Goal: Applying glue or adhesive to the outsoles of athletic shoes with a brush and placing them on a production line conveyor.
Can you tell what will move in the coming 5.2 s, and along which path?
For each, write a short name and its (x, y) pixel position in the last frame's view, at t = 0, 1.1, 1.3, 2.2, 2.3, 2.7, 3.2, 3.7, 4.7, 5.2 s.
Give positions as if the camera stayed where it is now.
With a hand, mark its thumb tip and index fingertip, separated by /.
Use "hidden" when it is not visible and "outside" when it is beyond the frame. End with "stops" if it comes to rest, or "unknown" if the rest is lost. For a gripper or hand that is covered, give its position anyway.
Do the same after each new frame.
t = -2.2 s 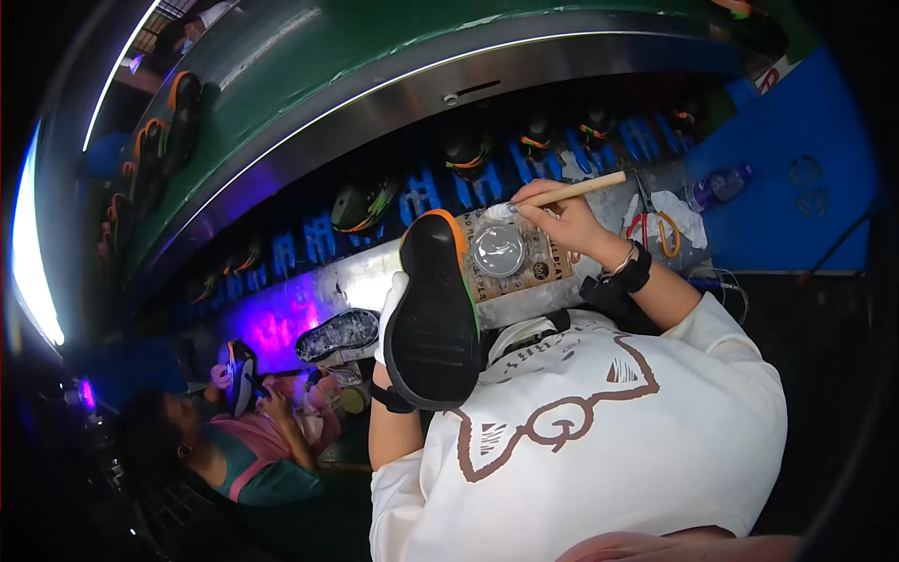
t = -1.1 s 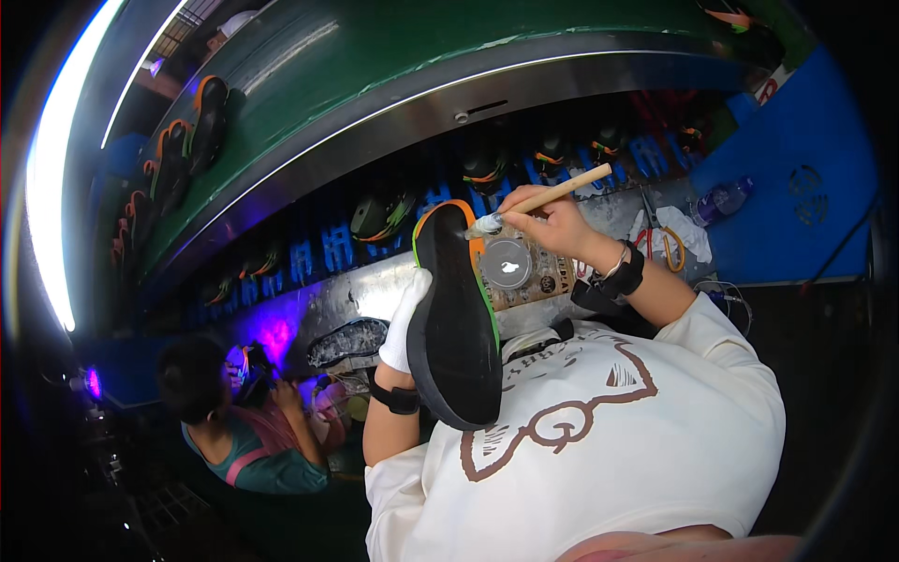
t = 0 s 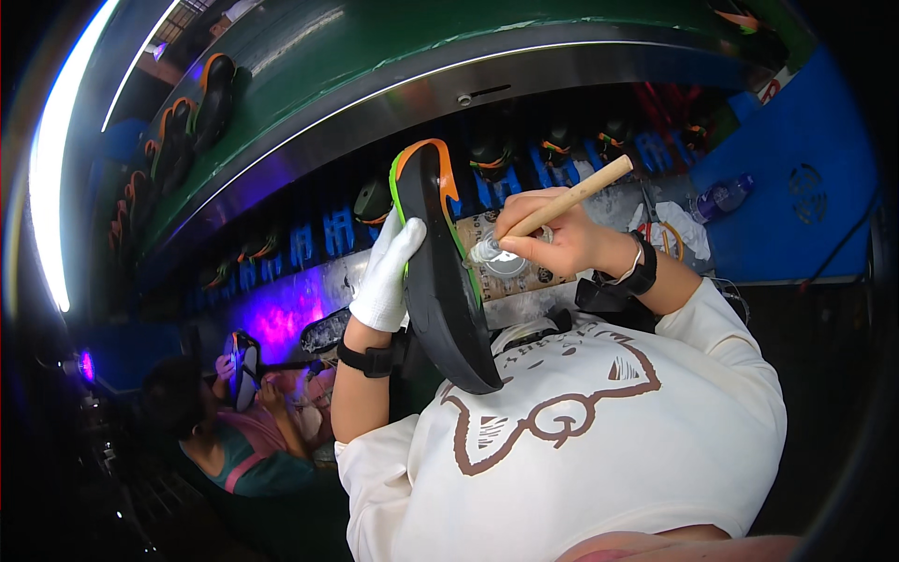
wooden-handled glue brush: (552, 209) (549, 164) (556, 150) (599, 165) (625, 167) (693, 225) (660, 209) (732, 268) (670, 230) (686, 258)
black sole with orange-green trim: (442, 270) (440, 275) (441, 270) (403, 253) (345, 203) (270, 41) (311, 78) outside outside outside
black sole with orange-green trim: (214, 101) (214, 101) (214, 101) (214, 101) (214, 101) (214, 101) (214, 101) (214, 101) (214, 101) (265, 94)
left hand: (417, 222)/(428, 201) (410, 227)/(431, 210) (413, 221)/(433, 205) (359, 215)/(400, 199) (276, 183)/(327, 155) (289, 31)/(238, 54) (267, 151)/(223, 126) outside (227, 181)/(217, 184) (256, 151)/(247, 150)
right hand: (508, 244)/(503, 239) (515, 180)/(507, 173) (520, 162)/(514, 155) (563, 178)/(554, 172) (590, 175)/(582, 171) (670, 218)/(662, 215) (636, 207)/(628, 204) (715, 259)/(712, 251) (645, 227)/(637, 227) (660, 258)/(654, 252)

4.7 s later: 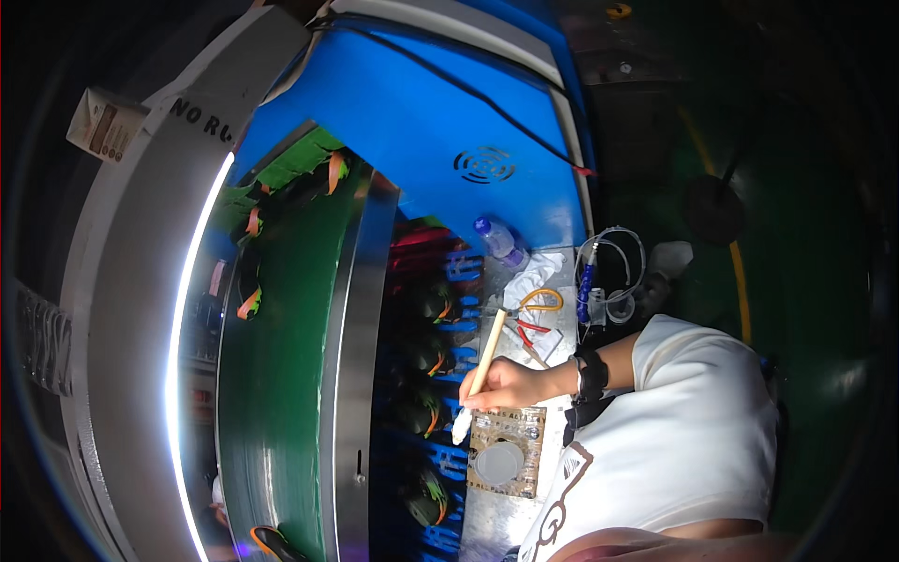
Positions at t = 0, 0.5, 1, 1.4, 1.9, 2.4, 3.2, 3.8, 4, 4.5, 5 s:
wooden-handled glue brush: (480, 375) (505, 368) (480, 386) (453, 423) (484, 391) (489, 393) (490, 431) (488, 436) (485, 435) (426, 452) (431, 465)
black sole with orange-green trim: (277, 545) (297, 536) (369, 552) outside (518, 548) (481, 540) (480, 542) outside outside (385, 530) (377, 520)
left hand: outside outside outside/(364, 560) outside (418, 555)/(416, 530) (440, 553)/(452, 540) (497, 550)/(482, 539) outside outside (415, 546)/(391, 537) (404, 533)/(381, 529)
right hand: (468, 405)/(469, 407) (494, 400)/(490, 400) (476, 411)/(471, 410) (450, 454)/(448, 452) (477, 432)/(475, 429) (482, 422)/(479, 421) (493, 452)/(491, 448) (492, 453)/(492, 450) (487, 453)/(486, 451) (432, 478)/(426, 477) (440, 491)/(436, 491)

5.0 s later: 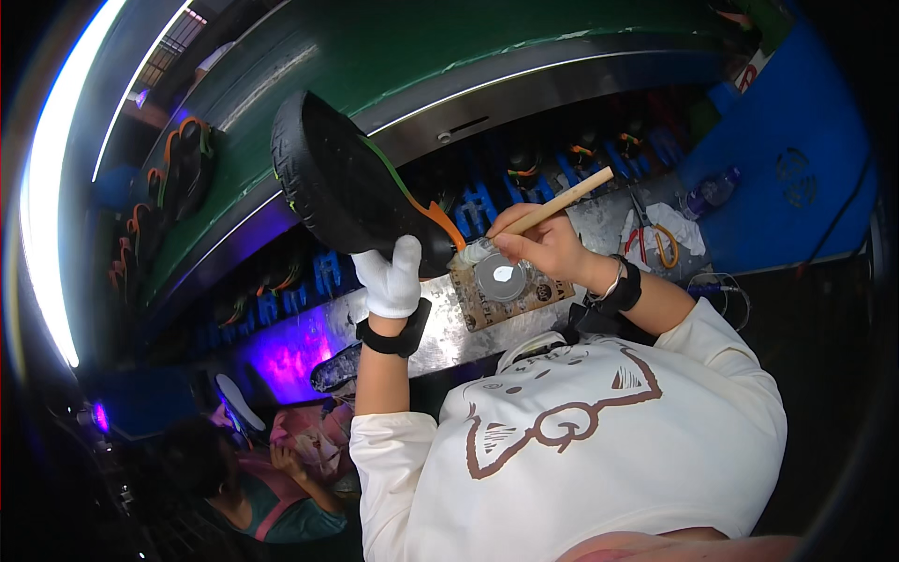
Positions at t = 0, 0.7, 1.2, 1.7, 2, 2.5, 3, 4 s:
wooden-handled glue brush: (534, 216) (543, 226) (517, 254) (502, 209) (521, 294) (534, 306) (563, 260) (733, 297)
black sole with orange-green trim: (362, 190) (400, 210) (395, 251) (415, 257) (392, 260) (374, 259) (401, 234) outside
left hand: (407, 237)/(383, 204) (391, 230)/(415, 216) (398, 267)/(409, 250) (427, 280)/(426, 260) (403, 280)/(402, 260) (373, 276)/(382, 260) (405, 255)/(410, 239) outside
right hand: (501, 246)/(496, 240) (501, 254)/(496, 245) (474, 282)/(470, 276) (446, 223)/(445, 213) (465, 297)/(462, 286) (494, 331)/(489, 323) (515, 286)/(510, 276) (718, 284)/(721, 276)

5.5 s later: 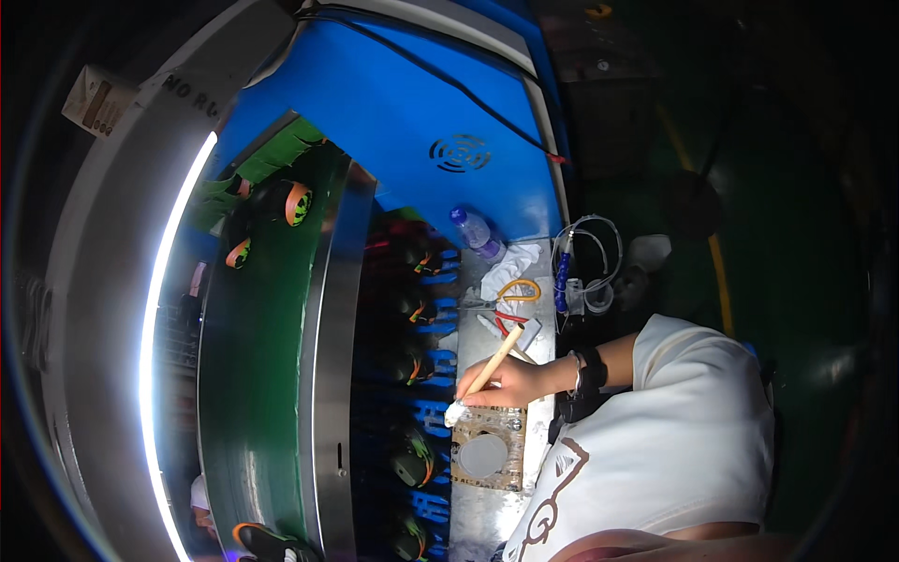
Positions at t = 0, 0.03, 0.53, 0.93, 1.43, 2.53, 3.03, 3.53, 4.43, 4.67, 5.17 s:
wooden-handled glue brush: (485, 374) (484, 374) (462, 397) (462, 432) (470, 429) (420, 455) (416, 463) (427, 464) (439, 475) (447, 484) (383, 452)
black sole with orange-green trim: (270, 544) (266, 544) outside outside outside (492, 543) (490, 549) (476, 546) (456, 540) (449, 541) (457, 544)
left hand: (293, 554)/(298, 560) (296, 554)/(301, 558) outside outside/(440, 561) outside/(451, 549) (457, 543)/(464, 522) (457, 546)/(462, 526) (441, 550)/(450, 527) (416, 547)/(426, 524) (407, 548)/(415, 527) (417, 552)/(423, 527)
right hand: (468, 405)/(464, 401) (468, 403)/(464, 400) (461, 439)/(456, 436) (469, 453)/(465, 450) (475, 446)/(473, 443) (431, 480)/(426, 481) (423, 489)/(419, 491) (439, 489)/(435, 489) (451, 506)/(444, 507) (466, 518)/(460, 519) (388, 473)/(383, 475)

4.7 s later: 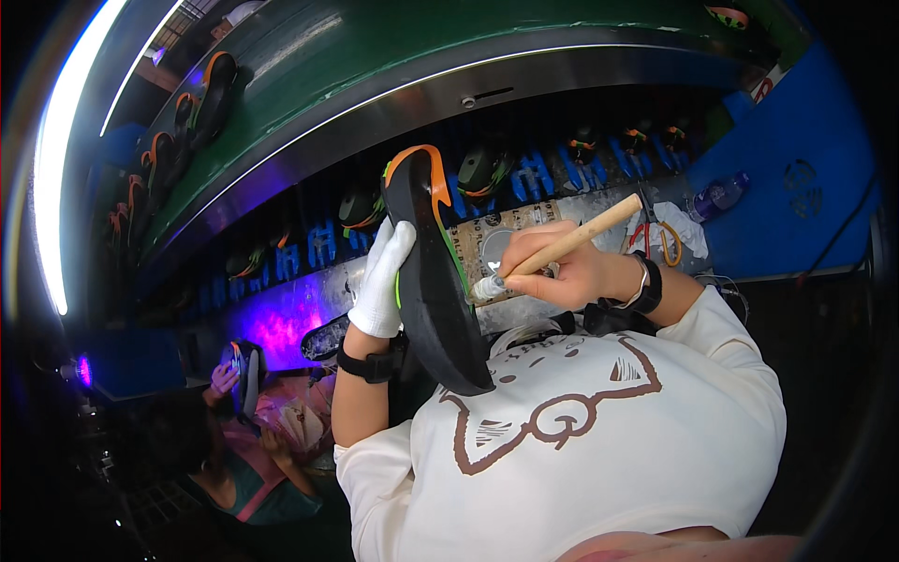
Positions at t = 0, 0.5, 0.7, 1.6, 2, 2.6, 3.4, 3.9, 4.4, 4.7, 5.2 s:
wooden-handled glue brush: (559, 246) (546, 149) (542, 159) (604, 170) (625, 190) (698, 234) (658, 189) (610, 181) (649, 201) (593, 215) (543, 235)
black sole with orange-green trim: (435, 273) (441, 285) (443, 287) (288, 165) (301, 67) outside hidden hidden hidden hidden hidden
black sole with orange-green trim: (214, 98) (214, 98) (214, 98) (214, 98) (214, 98) (214, 98) (214, 98) (214, 98) (227, 84) (302, 251) (437, 323)
left hand: (399, 225)/(426, 220) (408, 241)/(433, 230) (404, 241)/(431, 231) (212, 169)/(242, 135) (288, 110)/(264, 102) outside (238, 121)/(235, 110) (273, 214)/(206, 231) (205, 96)/(162, 117) (222, 268)/(247, 199) (405, 318)/(439, 298)
right hand: (511, 286)/(506, 279) (515, 163)/(505, 156) (509, 173)/(501, 166) (584, 170)/(574, 164) (610, 189)/(600, 184) (681, 229)/(678, 222) (644, 190)/(635, 186) (596, 186)/(588, 182) (627, 204)/(619, 196) (564, 230)/(561, 224) (524, 248)/(524, 243)

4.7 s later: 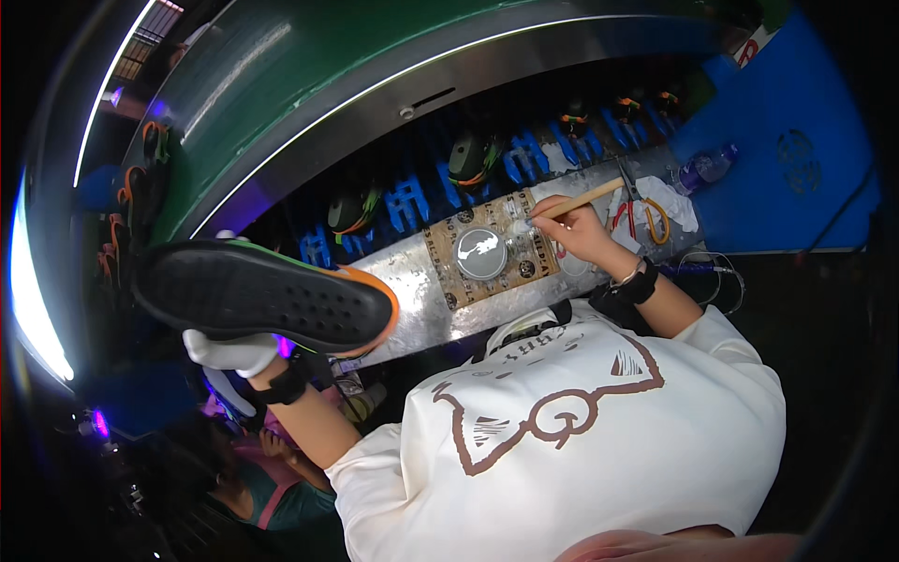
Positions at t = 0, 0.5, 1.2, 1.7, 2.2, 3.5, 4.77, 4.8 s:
wooden-handled glue brush: (569, 205) (519, 228) (535, 183) (519, 204) (532, 217) (589, 225) (730, 242) (721, 231)
black sole with orange-green trim: (264, 296) (417, 331) (297, 196) (300, 184) (363, 206) (412, 198) outside outside
left hand: (195, 324)/(207, 250) (386, 330)/(419, 305) (350, 225)/(316, 198) (353, 210)/(319, 180) (368, 201)/(364, 176) (420, 194)/(398, 166) outside (342, 0)/(313, 5)
right hand: (539, 225)/(535, 218) (500, 244)/(500, 238) (497, 209)/(488, 196) (481, 238)/(474, 229) (487, 248)/(480, 240) (529, 255)/(525, 246) (715, 235)/(712, 224) (706, 227)/(702, 215)

